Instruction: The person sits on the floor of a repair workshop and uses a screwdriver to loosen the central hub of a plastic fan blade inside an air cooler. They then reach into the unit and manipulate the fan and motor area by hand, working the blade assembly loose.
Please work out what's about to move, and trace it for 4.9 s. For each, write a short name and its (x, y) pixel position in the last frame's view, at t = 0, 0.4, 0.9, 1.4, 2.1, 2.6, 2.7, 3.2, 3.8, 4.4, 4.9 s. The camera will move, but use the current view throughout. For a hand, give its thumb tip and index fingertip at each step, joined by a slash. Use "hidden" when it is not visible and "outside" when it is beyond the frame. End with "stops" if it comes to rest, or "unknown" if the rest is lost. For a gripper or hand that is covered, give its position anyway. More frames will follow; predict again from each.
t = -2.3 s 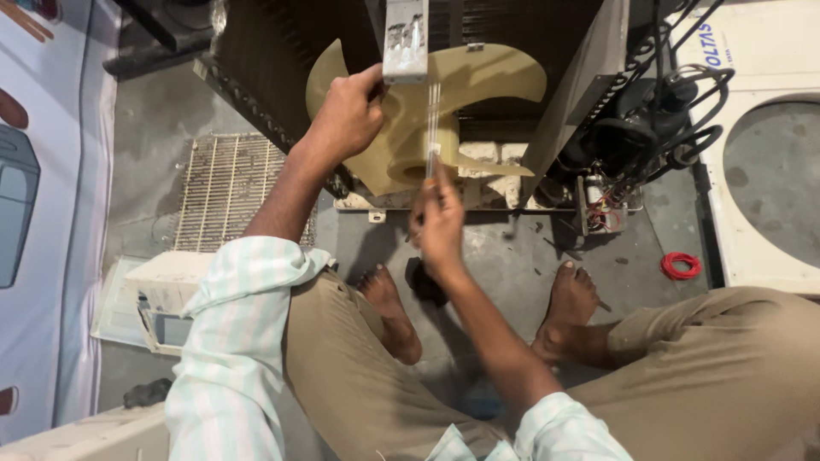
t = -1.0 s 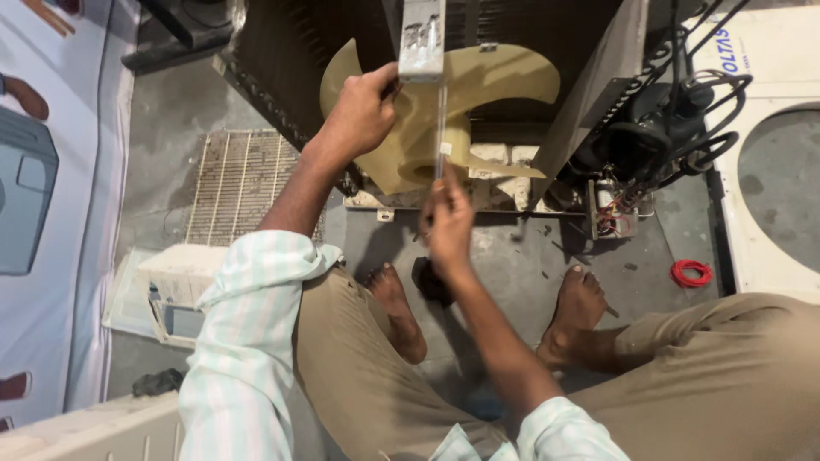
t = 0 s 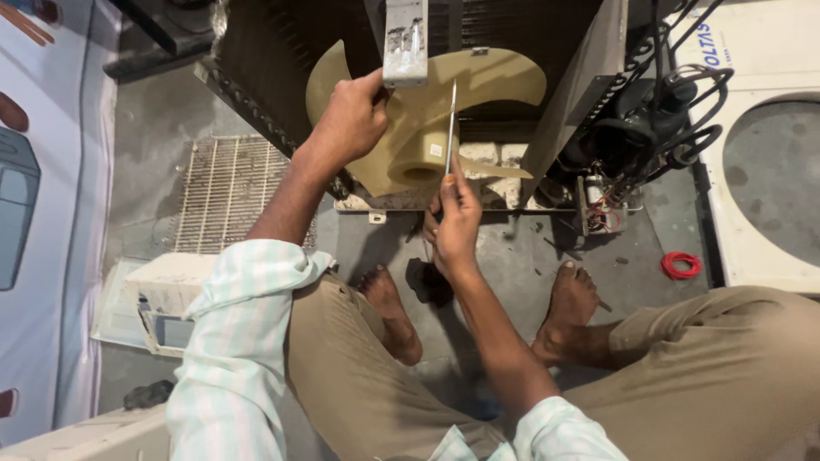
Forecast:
green-handled screwdriver: (450, 154) (434, 160) (418, 176) (462, 163) (409, 186) (436, 170) (473, 158) (479, 156) (414, 195) (427, 187) (444, 178)
right hand: (440, 185)/(443, 157) (443, 182)/(441, 157) (422, 190)/(418, 175) (445, 190)/(450, 167) (419, 199)/(418, 174) (434, 189)/(420, 195) (458, 182)/(461, 161) (468, 167)/(463, 151) (418, 199)/(423, 179) (428, 196)/(420, 179) (430, 189)/(433, 168)

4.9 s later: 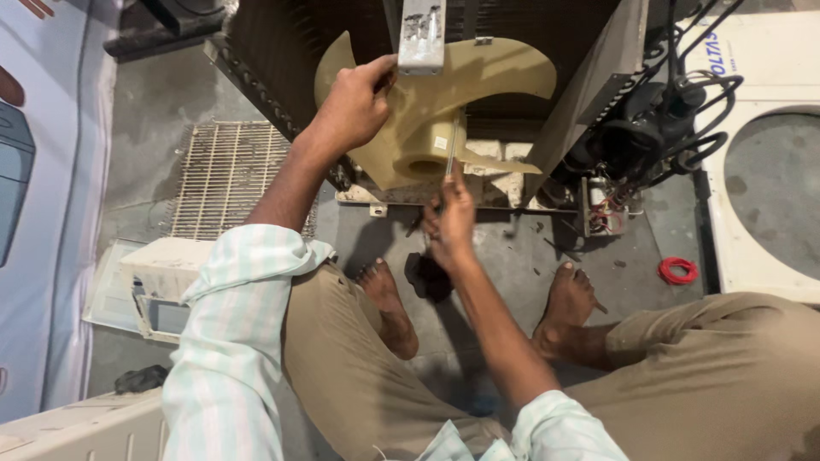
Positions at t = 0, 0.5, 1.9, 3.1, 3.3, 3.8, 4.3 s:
green-handled screwdriver: (450, 172) (416, 184) (461, 161) (459, 159) (493, 150) (509, 136) (478, 149)
left hand: (388, 83)/(403, 56) (387, 81)/(400, 62) (380, 86)/(393, 58) (377, 83)/(390, 56) (373, 86)/(385, 61) stops
right hand: (435, 183)/(439, 162) (429, 191)/(432, 173) (458, 172)/(467, 152) (465, 170)/(472, 147) (479, 167)/(484, 148) (486, 160)/(499, 137) (480, 164)/(487, 145)

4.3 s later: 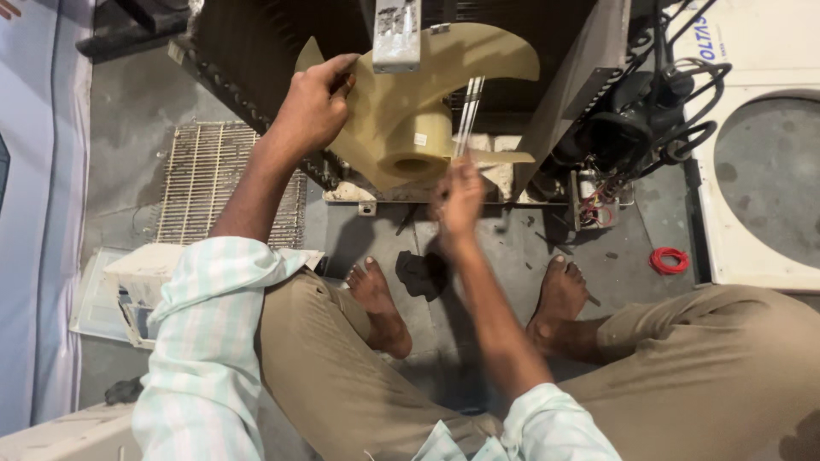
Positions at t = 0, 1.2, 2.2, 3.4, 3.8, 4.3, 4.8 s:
green-handled screwdriver: (464, 146) (480, 139) (522, 145) (514, 142) (492, 130) (509, 134) (505, 113)
left hand: (348, 83)/(359, 53) (341, 84)/(348, 57) (347, 87)/(357, 57) (347, 83)/(355, 56) (353, 85)/(363, 55) (361, 81)/(375, 47) (408, 112)/(406, 85)
right hand: (465, 162)/(473, 141) (486, 161)/(486, 140) (523, 152)/(518, 144) (511, 155)/(516, 133) (483, 152)/(496, 124) (494, 158)/(505, 135) (487, 150)/(499, 124)

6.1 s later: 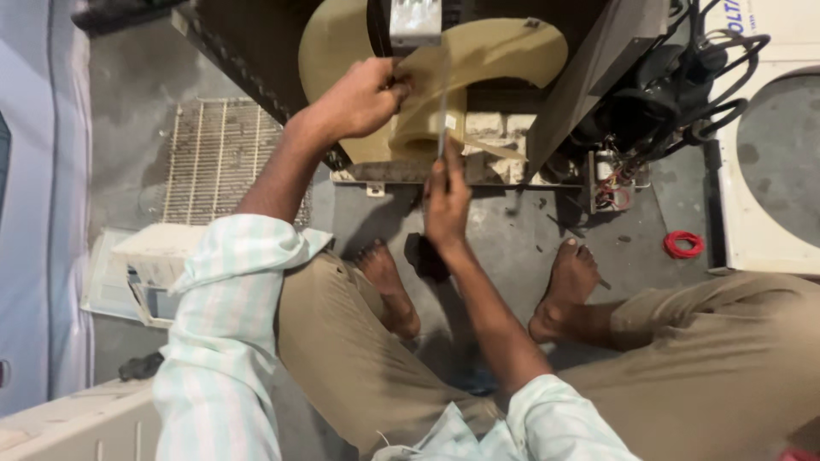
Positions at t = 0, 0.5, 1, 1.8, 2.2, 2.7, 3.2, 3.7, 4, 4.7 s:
green-handled screwdriver: (442, 128) (451, 122) (434, 150) (460, 134) (452, 158) (440, 154) (417, 174) (398, 194) (443, 182) (408, 175)
left hand: (406, 89)/(405, 85) (406, 89)/(398, 86) (415, 85)/(402, 92) (416, 85)/(403, 92) (415, 86)/(408, 87) (434, 83)/(424, 85) (442, 83)/(427, 82) (432, 86)/(421, 91) (403, 86)/(405, 81) (353, 48)/outside
right hand: (431, 174)/(443, 144) (438, 169)/(448, 139) (429, 175)/(441, 146) (449, 172)/(457, 147) (457, 167)/(447, 172) (462, 156)/(446, 149) (431, 178)/(419, 196) (403, 208)/(385, 211) (452, 169)/(457, 183) (403, 189)/(404, 169)

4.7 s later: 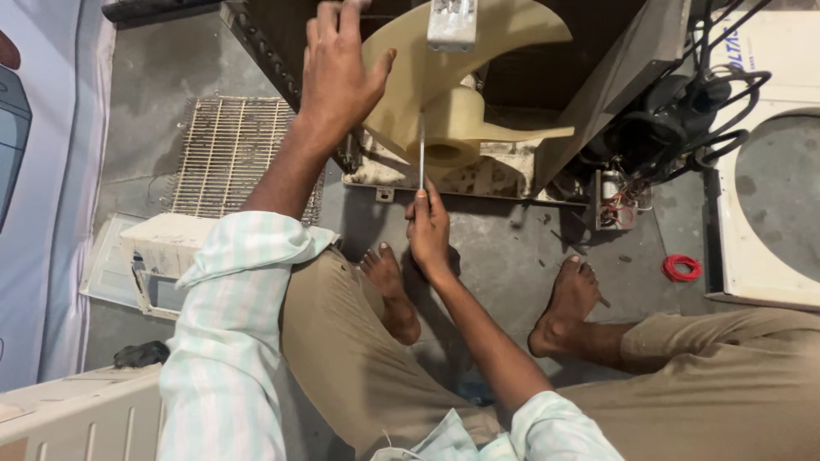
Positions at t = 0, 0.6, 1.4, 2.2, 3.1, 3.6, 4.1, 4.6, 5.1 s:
green-handled screwdriver: (422, 179) (397, 194) (426, 168) (460, 183) (415, 197) (547, 83) (520, 81) (499, 59) (497, 42)
left hand: (385, 53)/(362, 6) (397, 65)/(395, 46) (430, 45)/(425, 20) (393, 45)/outside (370, 67)/(341, 7) (432, 50)/outside (453, 42)/outside (449, 45)/(445, 1) (449, 44)/outside
right hand: (416, 193)/(418, 174) (401, 202)/(398, 188) (426, 190)/(434, 166) (440, 191)/(453, 183) (411, 234)/(413, 204) (559, 136)/(562, 96) (531, 112)/(516, 72) (521, 119)/(512, 79) (515, 99)/(502, 46)

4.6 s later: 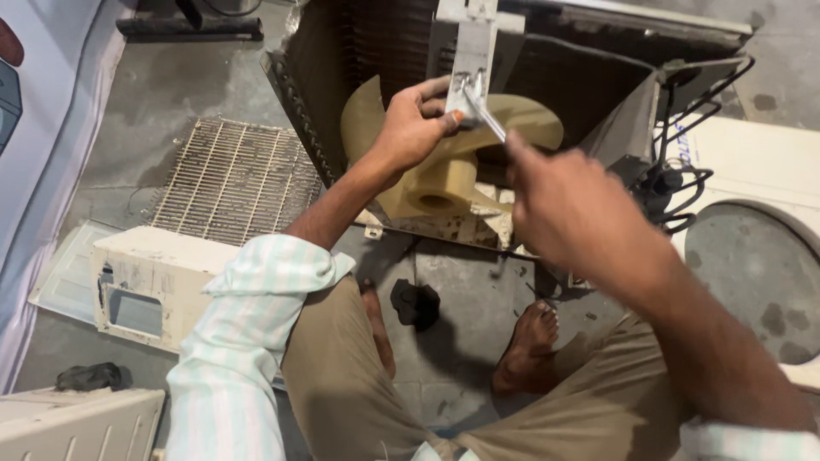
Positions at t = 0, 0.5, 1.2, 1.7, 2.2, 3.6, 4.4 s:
green-handled screwdriver: (502, 133) (501, 120) (454, 301) (438, 364) stops
crumpled black cloth: (415, 303) (415, 303) (415, 303) (415, 303) hidden (499, 198) (507, 206)
left hand: (459, 114)/(458, 78) (459, 114)/(459, 76) (444, 120)/(448, 94) (459, 196)/(484, 196) (451, 339)/(456, 321) (450, 358)/(460, 345) (451, 357)/(450, 339)
right hand: (523, 189)/(515, 153) (518, 171)/(510, 126) (514, 348)/(513, 332) (440, 365)/(432, 348) (393, 315)/(398, 301) (480, 200)/(492, 196) (504, 193)/(513, 190)

